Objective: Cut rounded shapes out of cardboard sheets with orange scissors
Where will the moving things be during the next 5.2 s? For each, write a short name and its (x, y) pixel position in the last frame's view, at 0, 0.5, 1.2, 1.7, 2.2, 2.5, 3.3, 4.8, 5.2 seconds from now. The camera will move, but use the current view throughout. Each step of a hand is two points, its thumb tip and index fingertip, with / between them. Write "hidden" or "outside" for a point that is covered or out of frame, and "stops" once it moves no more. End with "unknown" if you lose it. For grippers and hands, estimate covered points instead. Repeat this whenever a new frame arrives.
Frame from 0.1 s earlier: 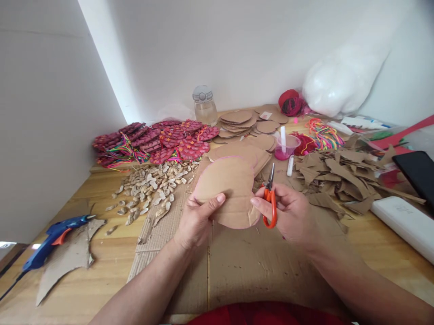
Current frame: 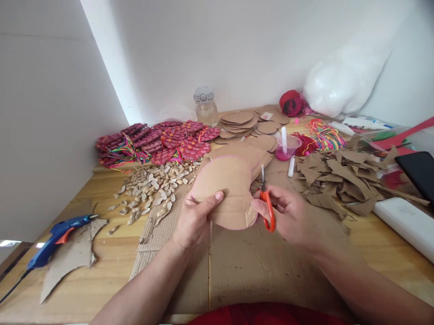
orange-handled scissors: (267, 201) (262, 214) (262, 215) (263, 215) (261, 217) (260, 218) (272, 200) (265, 213) (262, 219)
heart-shaped cardboard cutout: (226, 190) (218, 189) (218, 191) (219, 191) (218, 191) (217, 190) (220, 192) (217, 188) (218, 189)
left hand: (222, 193)/(212, 175) (214, 187)/(203, 171) (216, 188)/(206, 170) (216, 189)/(204, 171) (216, 188)/(204, 170) (216, 188)/(205, 172) (218, 190)/(209, 174) (214, 187)/(204, 170) (214, 189)/(204, 171)
right hand: (250, 203)/(257, 209) (248, 219)/(263, 226) (244, 217)/(265, 226) (247, 214)/(267, 228) (243, 215)/(267, 228) (244, 214)/(266, 229) (252, 197)/(258, 207) (249, 216)/(267, 223) (247, 221)/(276, 227)

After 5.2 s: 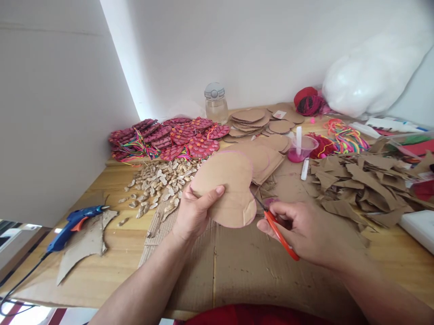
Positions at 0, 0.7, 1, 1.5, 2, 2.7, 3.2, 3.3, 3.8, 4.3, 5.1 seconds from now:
orange-handled scissors: (273, 223) (272, 223) (272, 223) (268, 220) (282, 200) (285, 202) (298, 193) (302, 190) (296, 195) (309, 186) (311, 184)
heart-shaped cardboard cutout: (227, 189) (227, 189) (228, 189) (225, 188) (236, 198) (239, 200) (243, 200) (254, 212) (245, 194) (255, 199) (258, 201)
left hand: (223, 188)/(212, 169) (224, 190)/(210, 169) (225, 189)/(209, 168) (225, 187)/(213, 171) (237, 197)/(224, 174) (239, 199)/(230, 181) (237, 198)/(233, 183) (248, 213)/(245, 202) (246, 203)/(234, 180) (249, 208)/(243, 192) (251, 210)/(246, 195)
right hand: (257, 224)/(287, 233) (254, 220)/(284, 234) (255, 216)/(279, 235) (252, 218)/(279, 230) (261, 199)/(262, 206) (268, 201)/(273, 206) (275, 188)/(272, 189) (276, 188)/(277, 196) (274, 193)/(281, 198) (284, 182)/(285, 187) (289, 178)/(284, 186)

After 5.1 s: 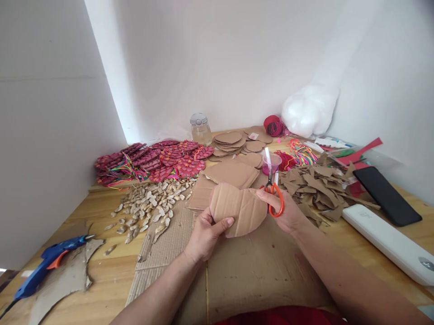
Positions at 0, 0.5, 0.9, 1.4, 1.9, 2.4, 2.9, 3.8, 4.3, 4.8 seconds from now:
orange-handled scissors: (274, 192) (270, 193) (273, 192) (273, 193) (273, 192) (263, 197) (260, 198) (263, 194) (263, 193) (258, 180)
heart-shaped cardboard cutout: (239, 210) (239, 210) (245, 212) (245, 214) (246, 214) (195, 178) (217, 125) (231, 137) stops
square cardboard sheet with pink outline: (233, 173) (233, 173) (233, 173) (233, 173) (233, 173) (233, 173) (233, 173) (238, 173) (179, 185) (174, 230)
left hand: (233, 219)/(229, 207) (235, 220)/(230, 207) (231, 217)/(230, 204) (217, 204)/(223, 201) (225, 212)/(228, 209) (191, 187)/(186, 185) (211, 123)/(210, 124) (227, 171)/(219, 160) (161, 198)/(157, 193) (149, 244)/(147, 243)
right hand: (258, 189)/(257, 195) (257, 191)/(258, 197) (257, 192)/(260, 198) (256, 191)/(258, 195) (256, 188)/(258, 194) (251, 190)/(255, 199) (248, 191)/(253, 201) (249, 191)/(254, 195) (251, 185)/(250, 183) unknown

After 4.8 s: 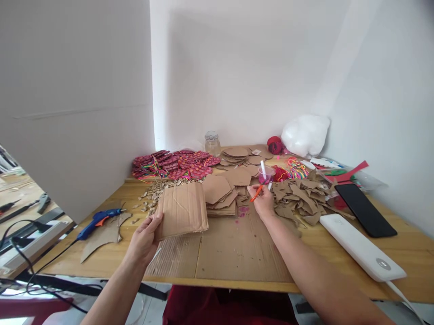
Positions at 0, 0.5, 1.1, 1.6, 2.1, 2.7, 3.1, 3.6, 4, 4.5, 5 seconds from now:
orange-handled scissors: (253, 187) (252, 179) (257, 189) (252, 189) (245, 202) (306, 188) (257, 198) (257, 192) stops
square cardboard sheet with pink outline: (182, 209) (181, 205) (204, 193) (200, 191) (196, 190) (214, 197) (219, 188) (225, 188) (227, 195) (233, 196) (233, 197)
angular cardboard piece: (239, 176) (237, 174) (236, 182) (229, 182) (205, 181) stops
left hand: (164, 216)/(164, 214) (169, 206)/(177, 201) (181, 195)/(188, 192) unknown

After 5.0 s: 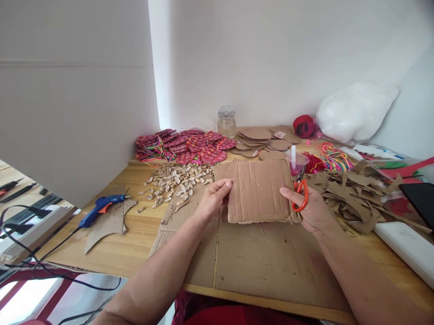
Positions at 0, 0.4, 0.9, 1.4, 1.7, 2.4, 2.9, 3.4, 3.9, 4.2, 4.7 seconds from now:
orange-handled scissors: (300, 190) (300, 190) (300, 190) (290, 200) (317, 183) (299, 192) (299, 194) (288, 200) (281, 205) stops
square cardboard sheet with pink outline: (260, 191) (260, 189) (259, 190) (259, 218) (257, 194) (250, 182) (248, 180) (242, 180) (243, 183) stops
left hand: (234, 183)/(235, 190) (235, 182)/(231, 191) (236, 184)/(231, 189) (236, 189)/(236, 186) (234, 184)/(228, 184) (248, 196)/(241, 182) (247, 195)/(241, 183) (246, 193)/(238, 181) (250, 198)/(238, 184) (254, 201)/(239, 186) (255, 200)/(238, 186)
right hand: (279, 188)/(291, 192) (279, 189)/(285, 186) (279, 189)/(283, 188) (274, 205)/(277, 200) (305, 173)/(300, 183) (280, 189)/(284, 194) (281, 188)/(280, 191) (275, 193)/(278, 207) (270, 197)/(273, 208) stops

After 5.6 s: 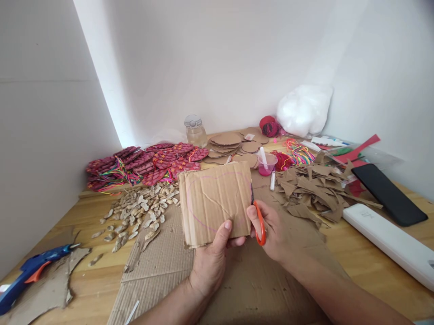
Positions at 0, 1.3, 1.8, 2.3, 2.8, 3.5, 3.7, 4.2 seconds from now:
left hand: (231, 220)/(214, 204) (227, 219)/(214, 202) (226, 218)/(217, 203) (228, 219)/(224, 208) (228, 218)/(220, 205) (222, 214)/(212, 197) (221, 215)/(213, 199) (226, 217)/(214, 200)
right hand: (246, 209)/(252, 224) (250, 208)/(259, 224) (250, 207)/(260, 224) (253, 205)/(260, 223) (252, 205)/(261, 223) (248, 207)/(249, 220) (251, 212)/(251, 223) (246, 210)/(253, 225)

